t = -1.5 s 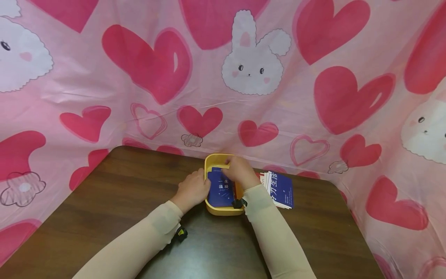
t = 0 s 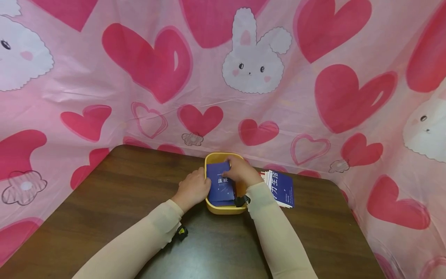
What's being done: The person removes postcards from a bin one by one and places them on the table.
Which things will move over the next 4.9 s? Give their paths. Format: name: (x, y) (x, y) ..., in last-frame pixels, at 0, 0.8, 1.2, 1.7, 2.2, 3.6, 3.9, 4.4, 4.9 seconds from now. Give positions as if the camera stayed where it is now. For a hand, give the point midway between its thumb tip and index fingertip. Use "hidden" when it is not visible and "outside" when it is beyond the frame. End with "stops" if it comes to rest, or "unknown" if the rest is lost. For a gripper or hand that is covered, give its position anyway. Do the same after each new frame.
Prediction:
blue postcard with small white 一生温暖 text: (221, 182) (239, 161) (260, 156) (284, 169) (291, 182) (289, 189) stops
right hand: (223, 171) (246, 151) (268, 146) (289, 154) (299, 172) (290, 173) (273, 162) (262, 146) (227, 158)

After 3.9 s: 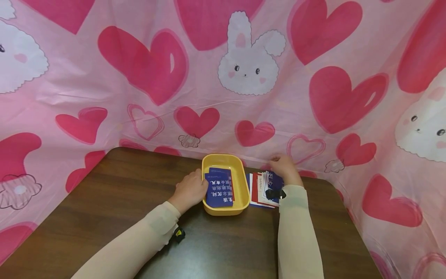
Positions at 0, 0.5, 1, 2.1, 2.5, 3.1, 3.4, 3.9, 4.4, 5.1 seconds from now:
blue postcard with several lines of white text: (220, 190) (220, 190) (220, 190) (221, 189) (226, 179) (241, 169) (257, 167) (272, 167) (287, 178) (286, 189)
right hand: (269, 163) (259, 147) (224, 159) (219, 177) (223, 166) (239, 154) (253, 151) (272, 152) (289, 164) (291, 181)

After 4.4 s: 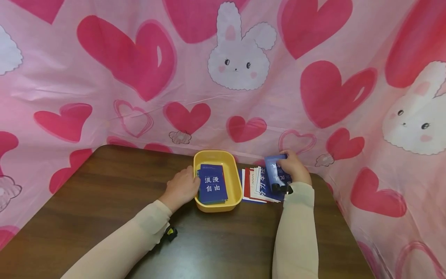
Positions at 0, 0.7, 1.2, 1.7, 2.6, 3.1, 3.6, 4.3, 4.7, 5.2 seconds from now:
blue postcard with several lines of white text: (279, 174) (277, 184) (273, 184) stops
blue postcard with white 浪漫自由 text: (213, 184) (213, 184) (213, 184) (213, 184) (213, 184) (213, 184) (212, 184) (218, 179) (226, 170) (243, 165)
right hand: (280, 159) (283, 176) (279, 176) (281, 166) (239, 150) (216, 162) (209, 173) (216, 164) (226, 155) (242, 150)

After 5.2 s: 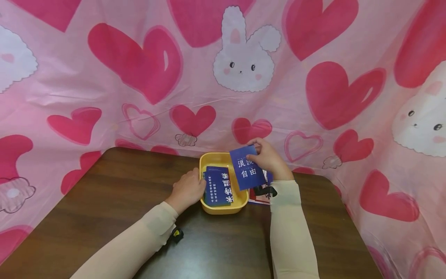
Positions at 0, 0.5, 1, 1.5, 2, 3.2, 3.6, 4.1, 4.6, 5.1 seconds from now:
blue postcard with white 浪漫自由 text: (248, 167) (270, 165) (288, 175) (288, 181) (282, 185) stops
right hand: (248, 152) (272, 150) (292, 160) (293, 170) (292, 175) unknown

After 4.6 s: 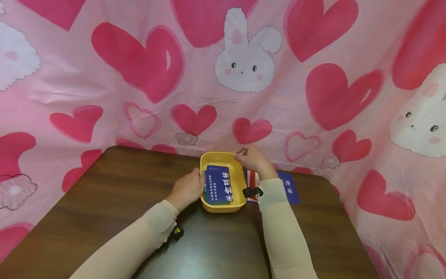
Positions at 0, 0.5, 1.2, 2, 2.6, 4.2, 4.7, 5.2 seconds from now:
blue postcard with white 保持温柔 text: (219, 185) (219, 185) (220, 184) (237, 169) (263, 162) hidden hidden (284, 186)
right hand: (235, 156) (222, 167) (220, 173) (237, 156) (263, 146) unknown

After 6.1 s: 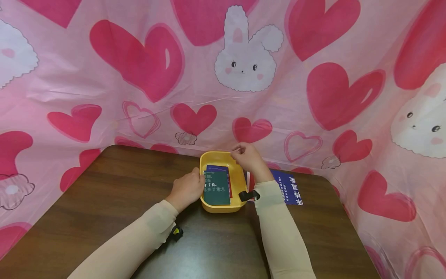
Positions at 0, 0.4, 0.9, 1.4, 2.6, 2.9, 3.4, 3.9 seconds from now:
dark green postcard with white text: (217, 188) (217, 188) (216, 188) (219, 187) (244, 157) (258, 154) (286, 166) (291, 175)
right hand: (232, 153) (221, 162) (216, 174) (218, 180) (244, 144) (263, 142) (294, 152) (299, 167)

